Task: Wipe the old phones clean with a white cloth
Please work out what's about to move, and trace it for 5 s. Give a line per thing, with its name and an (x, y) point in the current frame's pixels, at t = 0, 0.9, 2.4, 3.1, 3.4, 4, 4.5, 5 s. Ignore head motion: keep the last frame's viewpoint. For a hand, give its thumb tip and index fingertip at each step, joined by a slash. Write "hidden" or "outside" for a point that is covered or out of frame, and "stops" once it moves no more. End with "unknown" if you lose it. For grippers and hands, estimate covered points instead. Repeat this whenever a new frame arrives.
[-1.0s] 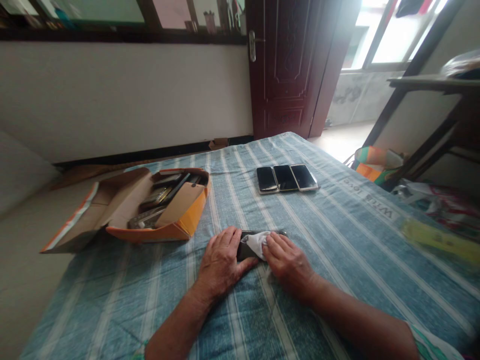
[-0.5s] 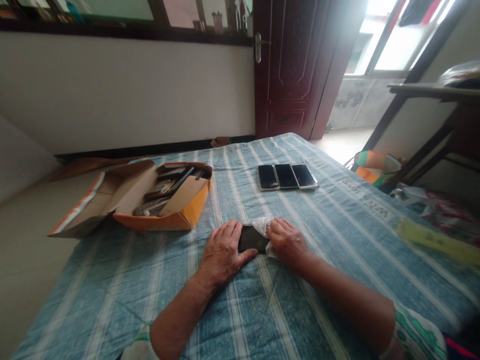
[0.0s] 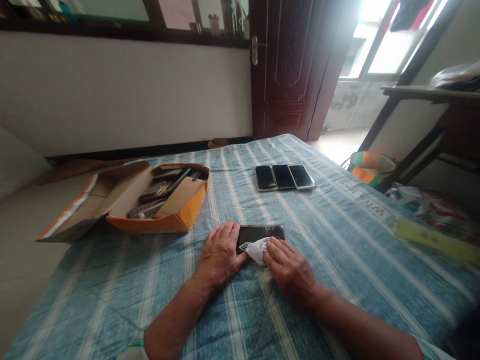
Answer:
black smartphone: (258, 239) (259, 241) (239, 231) (251, 241) (248, 241) (253, 234) (252, 238) (248, 241)
white cloth: (257, 250) (281, 223) (294, 220) (278, 222) (263, 228) (237, 244) (239, 240) (251, 229)
left hand: (247, 248)/(240, 227) (245, 254)/(245, 234) (228, 254)/(229, 228) (236, 271)/(233, 231) (241, 272)/(233, 235) (232, 266)/(228, 230) (233, 268)/(227, 230) (236, 269)/(228, 230)
right hand: (269, 261)/(261, 255) (290, 220)/(278, 216) (298, 215)/(291, 208) (292, 220)/(279, 215) (272, 229)/(263, 224) (245, 249)/(237, 242) (246, 248)/(237, 240) (260, 231)/(248, 226)

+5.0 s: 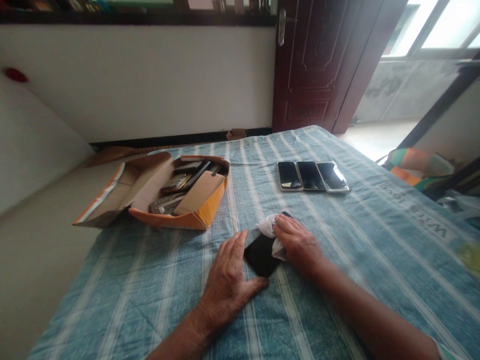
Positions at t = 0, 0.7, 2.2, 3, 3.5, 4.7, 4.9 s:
white cloth: (272, 232) (258, 254) (269, 233) (283, 221) (293, 237) (250, 254) (240, 272)
left hand: (256, 275)/(249, 232) (249, 277)/(250, 232) (257, 270)/(249, 232) (260, 277)/(253, 236) (263, 276)/(255, 236) (232, 237)/(234, 229) (233, 236)/(234, 229)
right hand: (283, 235)/(270, 228) (263, 264)/(250, 255) (273, 240)/(264, 234) (292, 225)/(282, 217) (295, 254)/(289, 243) (250, 275)/(241, 262) (242, 303)/(234, 290)

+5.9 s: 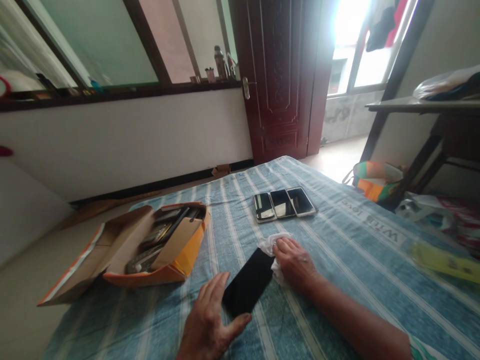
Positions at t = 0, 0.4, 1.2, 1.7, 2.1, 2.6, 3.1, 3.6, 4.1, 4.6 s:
white cloth: (275, 247) (281, 245) (283, 246) (263, 262) (251, 270) (262, 259) (247, 275) (275, 258) (273, 271) (274, 271)
left hand: (241, 311)/(229, 275) (247, 305)/(240, 272) (251, 305)/(242, 280) (245, 295)/(244, 291) (243, 292)/(243, 297) (242, 293)/(243, 294) (242, 295)/(243, 302) (241, 296)/(241, 297) (240, 300)/(243, 302) (241, 299)/(244, 303)
right hand: (278, 254)/(274, 253) (288, 244)/(282, 246) (292, 248)/(280, 245) (279, 269)/(263, 264) (261, 292)/(246, 284) (271, 266)/(257, 262) (259, 292)/(244, 288) (284, 249)/(270, 248) (276, 256)/(269, 250) (276, 256)/(268, 253)

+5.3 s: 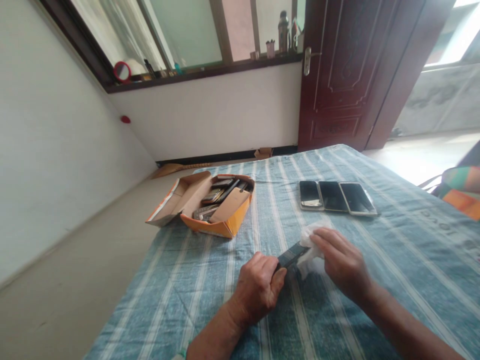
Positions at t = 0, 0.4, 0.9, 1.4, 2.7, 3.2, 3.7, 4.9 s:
black smartphone: (293, 256) (293, 258) (293, 261) (299, 269) stops
white cloth: (309, 251) (301, 248) (311, 249) (295, 255) (292, 246) (289, 247) (302, 243) (308, 243)
left hand: (283, 270)/(280, 275) (286, 273)/(280, 278) (291, 279)/(284, 276) (290, 290)/(287, 278) (289, 291)/(283, 247) (288, 290)/(283, 248) (289, 292)/(284, 250) (291, 292)/(285, 253)
right hand: (329, 246)/(308, 240) (310, 264)/(289, 259) (323, 249)/(306, 243) (303, 271)/(286, 271) (300, 255)/(285, 252) (295, 260)/(283, 263) (312, 247)/(296, 239) (313, 254)/(304, 250)

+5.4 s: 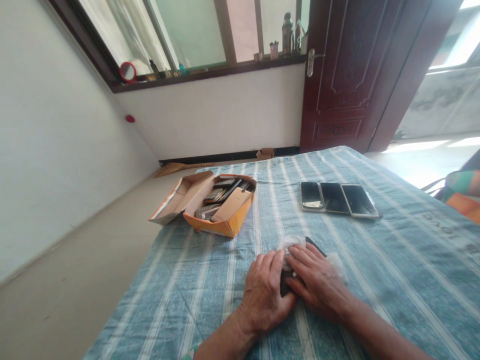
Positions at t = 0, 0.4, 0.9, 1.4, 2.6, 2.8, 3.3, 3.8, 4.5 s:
black smartphone: (296, 269) (296, 270) (298, 267) (285, 259) (287, 267) (285, 271) (291, 272) (308, 245) (293, 269)
white cloth: (293, 254) (300, 243) (312, 247) (318, 252) (308, 249) (307, 249) (310, 245) (334, 222) (295, 243)
left hand: (286, 288)/(285, 253) (290, 291)/(286, 254) (290, 290)/(288, 255) (283, 278)/(275, 247) (288, 258)/(283, 248) (292, 243)/(286, 238) (296, 241)/(296, 243) (307, 233)/(309, 231) (288, 263)/(289, 277)
right hand: (291, 275)/(282, 260) (306, 259)/(293, 248) (325, 247)/(309, 238) (325, 267)/(318, 235) (314, 247)/(303, 243) (314, 247)/(302, 244) (320, 245)/(305, 237) (340, 223)/(333, 211) (306, 269)/(287, 255)

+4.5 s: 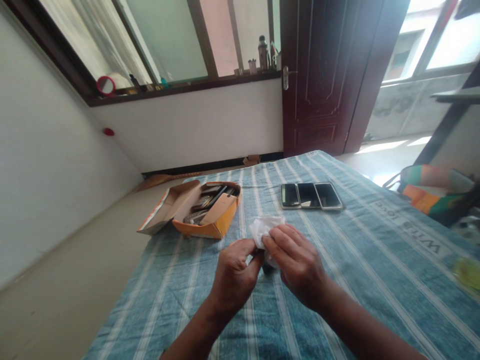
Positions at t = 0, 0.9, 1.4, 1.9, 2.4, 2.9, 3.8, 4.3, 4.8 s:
black smartphone: (266, 254) (269, 249) (272, 248) (245, 266) (248, 269) (254, 261) (256, 261) (257, 262) (256, 275)
white cloth: (265, 232) (283, 242) (282, 238) (263, 252) (275, 252) (279, 247) (281, 251) (274, 245) (275, 254)
left hand: (262, 250)/(264, 261) (262, 249)/(265, 251) (267, 248)/(271, 243) (237, 266)/(238, 262) (233, 276)/(234, 280) (244, 266)/(244, 268) (244, 265)/(244, 269) (246, 266)/(247, 271) (257, 279)/(254, 282)
right hand: (273, 251)/(260, 242) (296, 236)/(280, 232) (299, 237)/(286, 225) (272, 255)/(259, 249) (289, 251)/(276, 250) (292, 245)/(279, 236) (293, 245)/(283, 239) (286, 246)/(273, 238) (283, 254)/(275, 260)

